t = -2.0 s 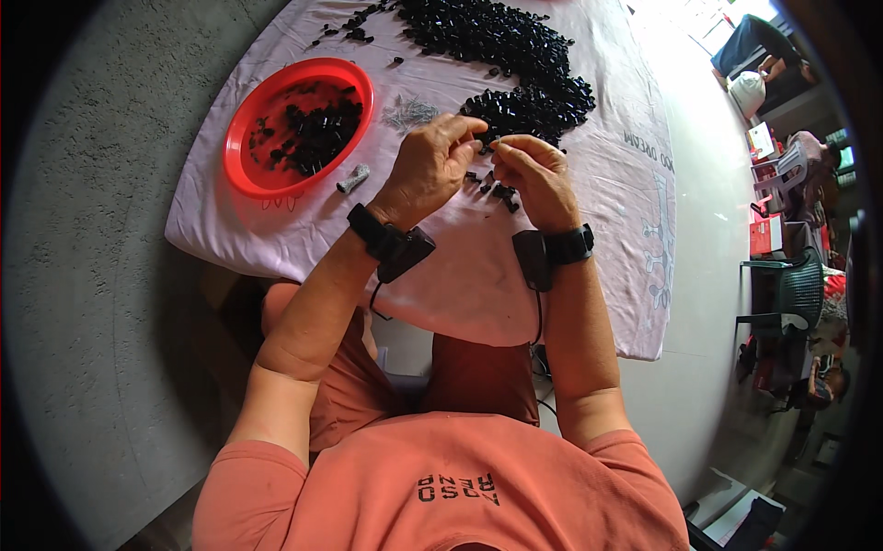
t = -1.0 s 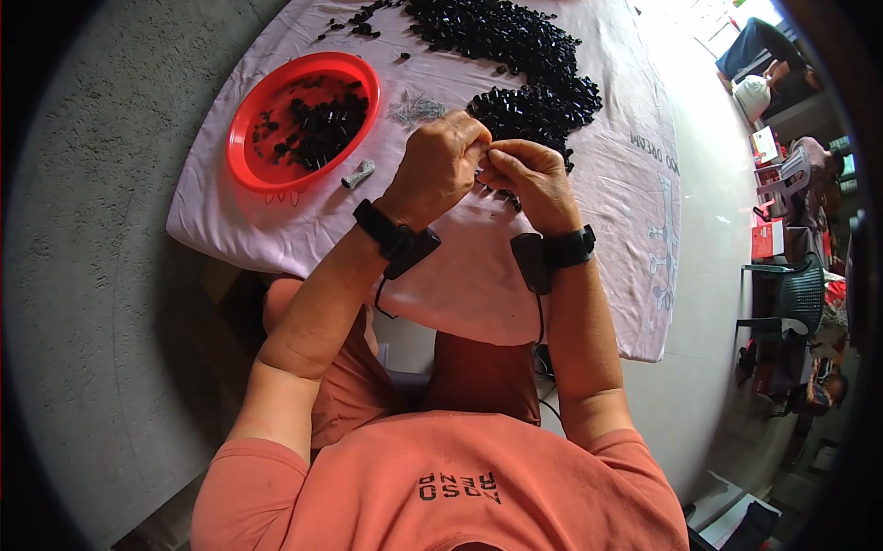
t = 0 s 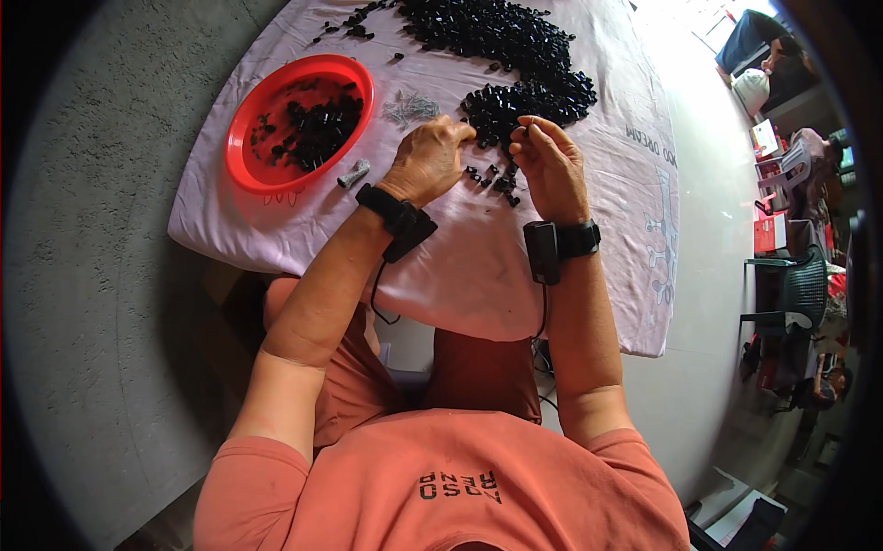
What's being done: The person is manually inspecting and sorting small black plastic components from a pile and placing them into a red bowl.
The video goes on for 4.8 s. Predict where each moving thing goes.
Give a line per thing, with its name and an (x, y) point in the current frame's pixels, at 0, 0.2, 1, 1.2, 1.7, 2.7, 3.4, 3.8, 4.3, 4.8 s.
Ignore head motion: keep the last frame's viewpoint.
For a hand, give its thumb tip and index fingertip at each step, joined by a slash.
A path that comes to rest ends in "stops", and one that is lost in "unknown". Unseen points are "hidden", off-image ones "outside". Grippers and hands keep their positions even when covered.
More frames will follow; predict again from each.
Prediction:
small black plastic component: (524, 131) (523, 131) (513, 132) (501, 135) (479, 145) (474, 146) (476, 151) (476, 154) (473, 147) (469, 145)
small black plastic cap: hidden hidden (482, 151) (474, 145) (472, 140) (471, 142) (475, 148) (472, 151) (468, 144) (466, 142)
left hand: (457, 146)/(468, 134) (463, 144)/(472, 136) (475, 153)/(481, 146) (471, 149)/(479, 136) (465, 136)/(475, 135) (461, 139)/(470, 132) (466, 148)/(477, 138) (471, 164)/(480, 142) (464, 150)/(468, 134) (469, 150)/(475, 130)
right hand: (536, 127)/(523, 119) (535, 126)/(523, 119) (524, 129)/(512, 127) (513, 134)/(503, 132) (486, 147)/(477, 147) (479, 151)/(473, 144) (481, 154)/(485, 143) (485, 150)/(484, 144) (488, 145)/(487, 142) (490, 142)/(476, 145)

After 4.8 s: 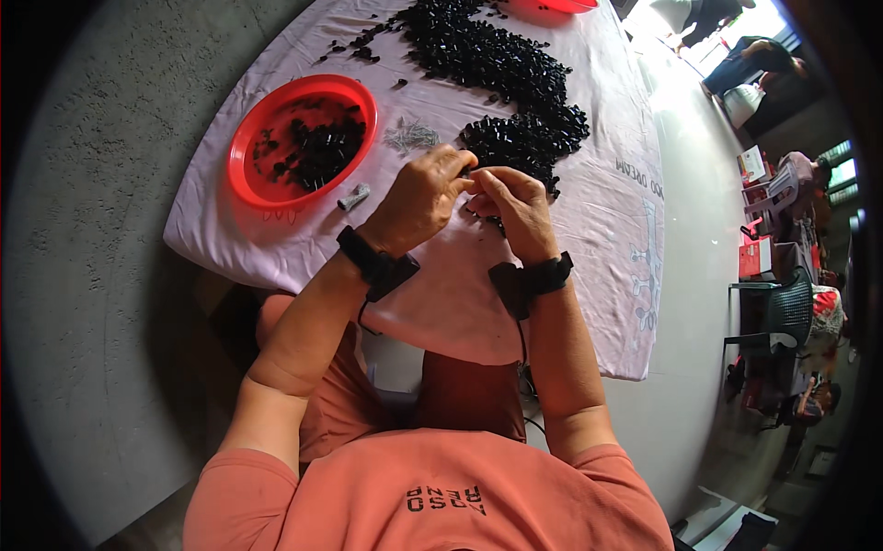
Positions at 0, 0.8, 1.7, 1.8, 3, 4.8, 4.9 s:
small black plastic component: (468, 175) (475, 176) (369, 119) (361, 116) hidden hidden hidden
small black plastic cap: (465, 172) (472, 175) (369, 119) (361, 116) hidden hidden hidden
small black plastic component: hidden hidden hidden hidden (485, 198) (484, 176) (483, 175)
left hand: (468, 181)/(474, 162) (471, 186)/(481, 164) (376, 123)/(375, 108) (365, 124)/(363, 110) (444, 184)/(448, 179) (409, 156)/(416, 147) (416, 156)/(422, 150)
right hand: (488, 173)/(473, 175) (486, 176)/(475, 162) (514, 168)/(508, 162) (510, 172)/(505, 168) (495, 202)/(495, 189) (492, 176)/(484, 170) (492, 176)/(483, 170)

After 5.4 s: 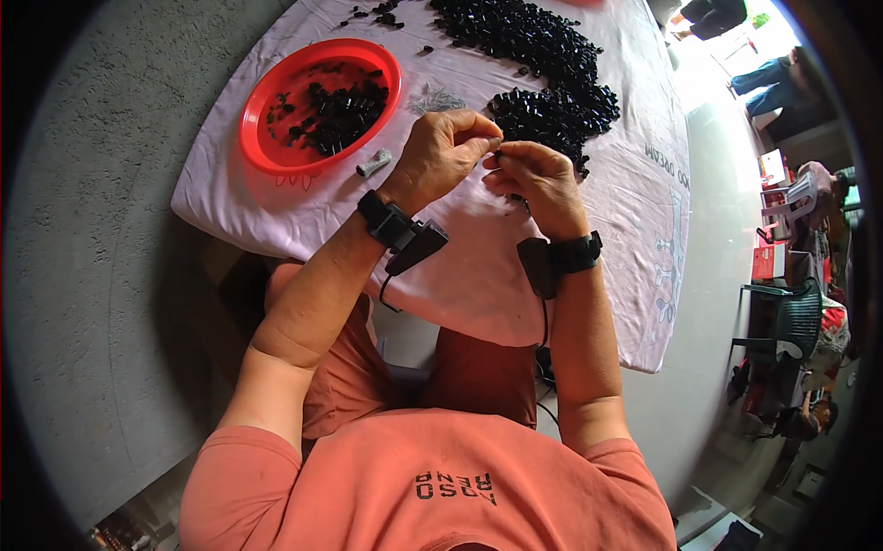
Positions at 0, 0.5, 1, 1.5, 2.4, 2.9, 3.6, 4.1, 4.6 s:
small black plastic cap: (470, 161) (470, 161) (470, 161) (470, 161) (487, 142) (495, 152) (490, 153) (491, 150) (512, 149)
left hand: (491, 140)/(495, 137) (490, 141)/(494, 140) (496, 145)/(498, 142) (466, 147)/(472, 140) (478, 143)/(495, 134) (487, 146)/(494, 142) (483, 143)/(490, 138) (478, 139)/(486, 133) (438, 140)/(443, 139)

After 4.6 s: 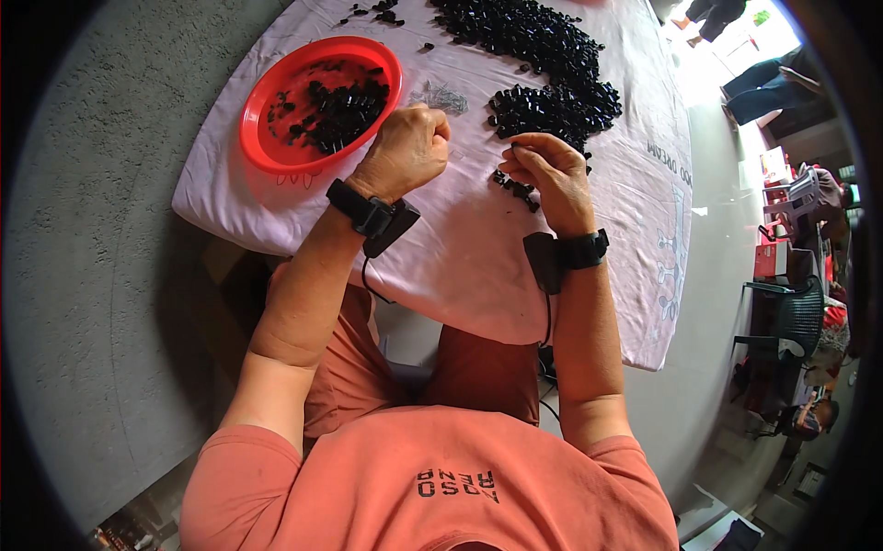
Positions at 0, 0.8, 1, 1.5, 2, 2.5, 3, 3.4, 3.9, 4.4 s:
small black plastic cap: (515, 146) (493, 156) (490, 158) (494, 156) (498, 149) stops
small black plastic component: (515, 147) (493, 157) (490, 159) (494, 157) (498, 151) stops
left hand: (440, 137)/(445, 136) (478, 150)/(482, 147) (475, 152)/(480, 150) (486, 148)/(485, 143) (493, 147)/(492, 143) (485, 142)/(488, 141) stops
right hand: (519, 148)/(511, 143) (501, 158)/(490, 150) stops

